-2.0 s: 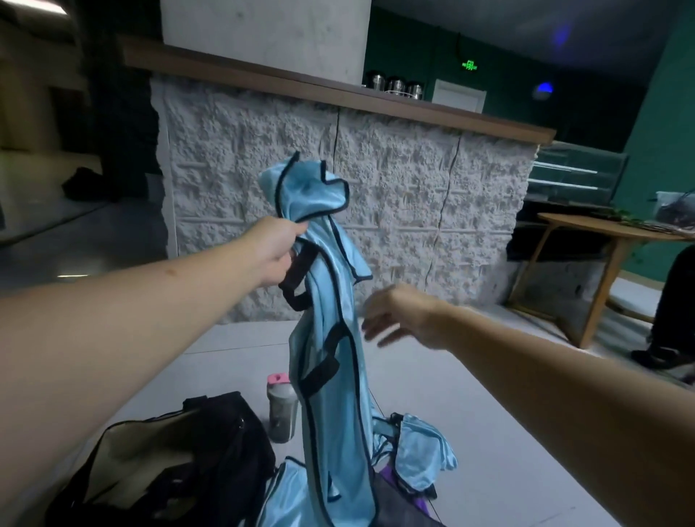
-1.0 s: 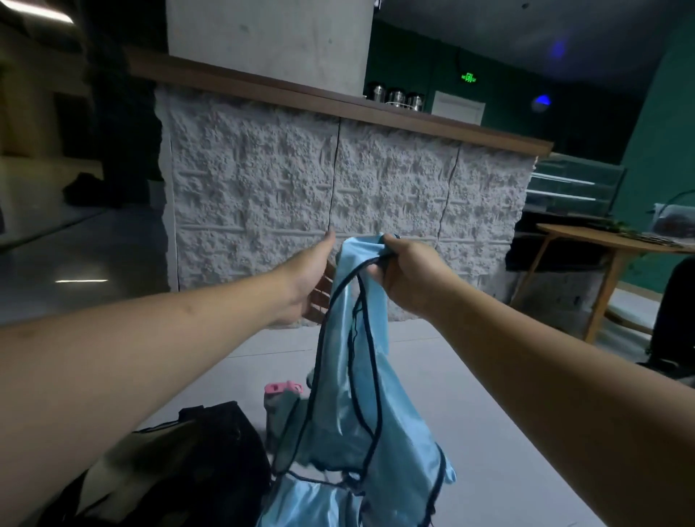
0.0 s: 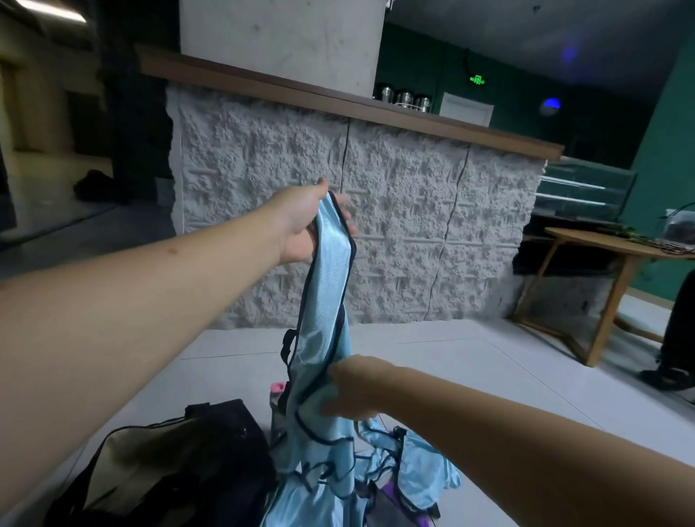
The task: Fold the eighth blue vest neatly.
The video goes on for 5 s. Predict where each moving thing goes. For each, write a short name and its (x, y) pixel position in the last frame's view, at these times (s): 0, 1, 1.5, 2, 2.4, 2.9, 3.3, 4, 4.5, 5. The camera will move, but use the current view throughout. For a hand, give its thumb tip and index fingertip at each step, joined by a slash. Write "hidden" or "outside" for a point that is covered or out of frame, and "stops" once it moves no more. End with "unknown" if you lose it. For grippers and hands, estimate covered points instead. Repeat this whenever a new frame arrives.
light blue satin vest with black trim: (318, 364) (319, 361) (311, 402) (311, 404) (308, 396) (318, 398) (315, 395) (337, 367) (326, 369) (334, 343)
left hand: (328, 184)/(349, 208) (277, 169)/(303, 197) (267, 198)/(280, 227) (242, 225)/(228, 248) (235, 217)/(213, 243) (231, 237)/(243, 222) (234, 228)/(238, 224) (329, 233)/(331, 227) (351, 257)/(363, 237) (329, 221)/(340, 176)
right hand: (321, 405)/(343, 384) (425, 342)/(421, 343) (417, 305)/(412, 317) (451, 320)/(419, 259) (456, 303)/(423, 274) (456, 319)/(424, 301) (432, 291)/(442, 298) (390, 224)/(390, 233) (381, 179)/(361, 219) (359, 315)/(352, 295)

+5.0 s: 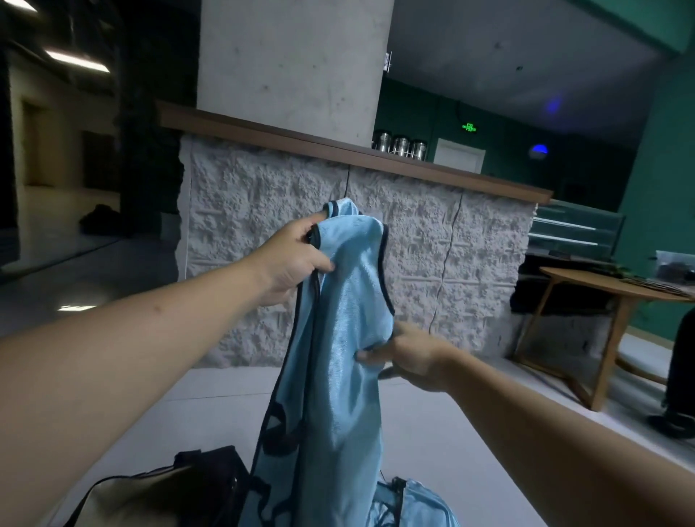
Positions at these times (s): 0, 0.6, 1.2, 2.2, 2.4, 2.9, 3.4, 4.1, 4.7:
light blue satin vest with black trim: (331, 391) (326, 396) (351, 382) (348, 396) (336, 402) (336, 416) (331, 411) (339, 409) (326, 489)
left hand: (329, 271)/(340, 229) (289, 262)/(287, 252) (299, 252)/(314, 277) (318, 300)/(330, 274) (314, 308)/(324, 297) (319, 343)/(323, 316) (307, 322)/(301, 325) (310, 315)/(315, 307) (304, 408)/(312, 401)
right hand: (357, 362)/(350, 340) (368, 370)/(345, 363) (386, 284)/(369, 291) (384, 311)/(376, 291) (389, 322)/(402, 281) (389, 344)/(374, 321) (386, 334)/(387, 332) (389, 325)/(380, 326) (376, 429)/(364, 430)

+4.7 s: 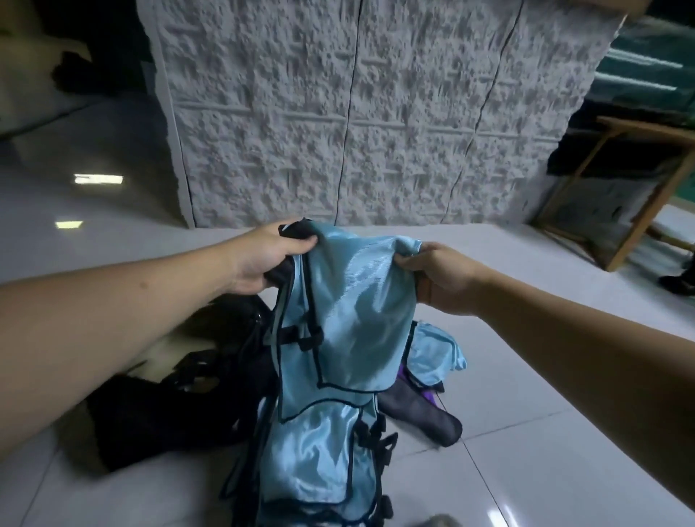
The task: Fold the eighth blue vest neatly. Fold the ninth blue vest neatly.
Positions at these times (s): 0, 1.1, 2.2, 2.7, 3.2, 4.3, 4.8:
light blue satin vest with black trim: (345, 315) (330, 442) (330, 431) stops
light blue satin vest with black trim: (434, 353) (434, 353) (434, 353) (434, 353) (434, 353) (423, 347) (396, 325)
left hand: (318, 244)/(327, 238) (315, 367)/(305, 334) (336, 399)/(335, 362) (324, 426)/(314, 393) (323, 409)/(321, 382) (331, 404)/(328, 392) (353, 346)/(357, 367)
right hand: (397, 267)/(383, 270) (374, 373)/(373, 375) (338, 413)/(350, 392) (330, 409)/(345, 384) (331, 403)/(346, 369) (423, 371)/(431, 378) (406, 316)/(397, 319)

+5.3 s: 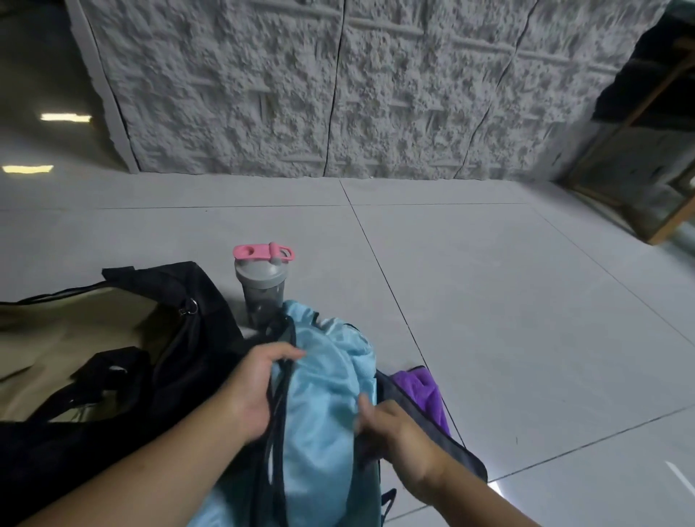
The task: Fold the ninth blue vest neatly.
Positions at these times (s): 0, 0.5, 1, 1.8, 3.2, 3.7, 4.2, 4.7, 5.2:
light blue satin vest with black trim: (320, 418) (316, 439) (318, 433) (324, 424) (314, 134) (363, 180) (318, 197) (282, 153) hidden
left hand: (311, 362)/(324, 365) (325, 391)/(331, 407) (325, 367)/(312, 368) (317, 345)/(320, 342) unknown
right hand: (347, 393)/(354, 443) (321, 393)/(333, 389) (338, 433)/(321, 415) (364, 351)/(363, 367) unknown

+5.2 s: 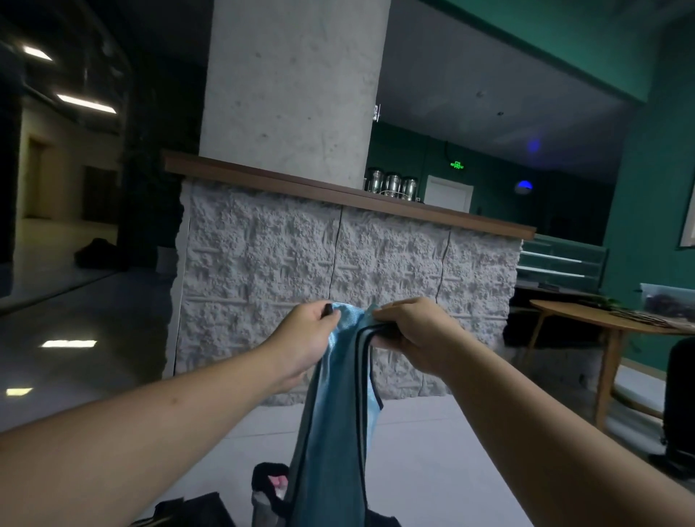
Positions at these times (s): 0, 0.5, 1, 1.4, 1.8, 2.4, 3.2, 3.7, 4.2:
light blue satin vest with black trim: (337, 435) (347, 440) (317, 427) (318, 443) (344, 426) (359, 420) (308, 421) (325, 456) (319, 431)
left hand: (341, 308)/(346, 324) (352, 330)/(358, 323) (323, 285)/(325, 281) (278, 294)/(286, 294) (250, 301)/(302, 351) (351, 382)/(364, 404) (320, 361)/(329, 356) (301, 355)/(301, 362) (312, 353)/(310, 364)
right hand: (374, 318)/(370, 325) (377, 279)/(363, 300) (359, 424)/(351, 410) (352, 398)/(339, 396) (372, 330)/(356, 336) (380, 316)/(361, 326) (368, 375)/(357, 341) (384, 357)/(374, 345) (384, 368)/(377, 355)

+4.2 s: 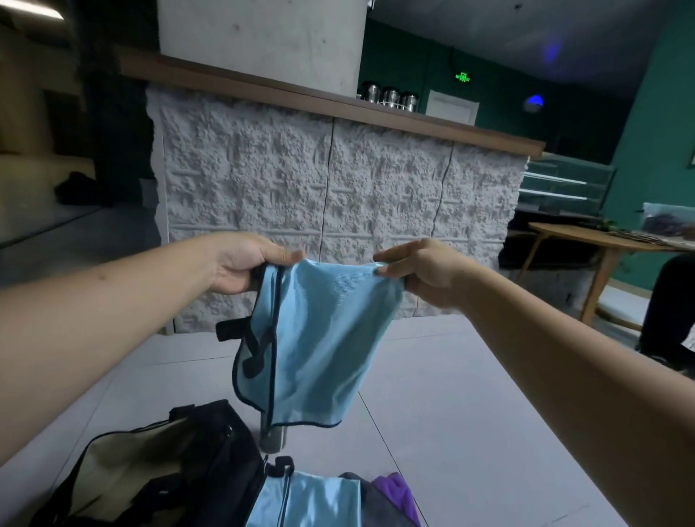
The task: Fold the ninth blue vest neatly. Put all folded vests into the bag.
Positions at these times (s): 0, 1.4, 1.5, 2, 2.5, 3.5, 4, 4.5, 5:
light blue satin vest with black trim: (315, 339) (319, 438) (316, 463) outside outside outside outside outside outside
left hand: (302, 262)/(302, 276) (282, 404)/(292, 403) (268, 454)/(280, 449) outside outside/(310, 513) outside outside outside outside
right hand: (380, 278)/(373, 266) (374, 425)/(372, 430) (370, 470)/(360, 471) outside outside outside outside outside outside

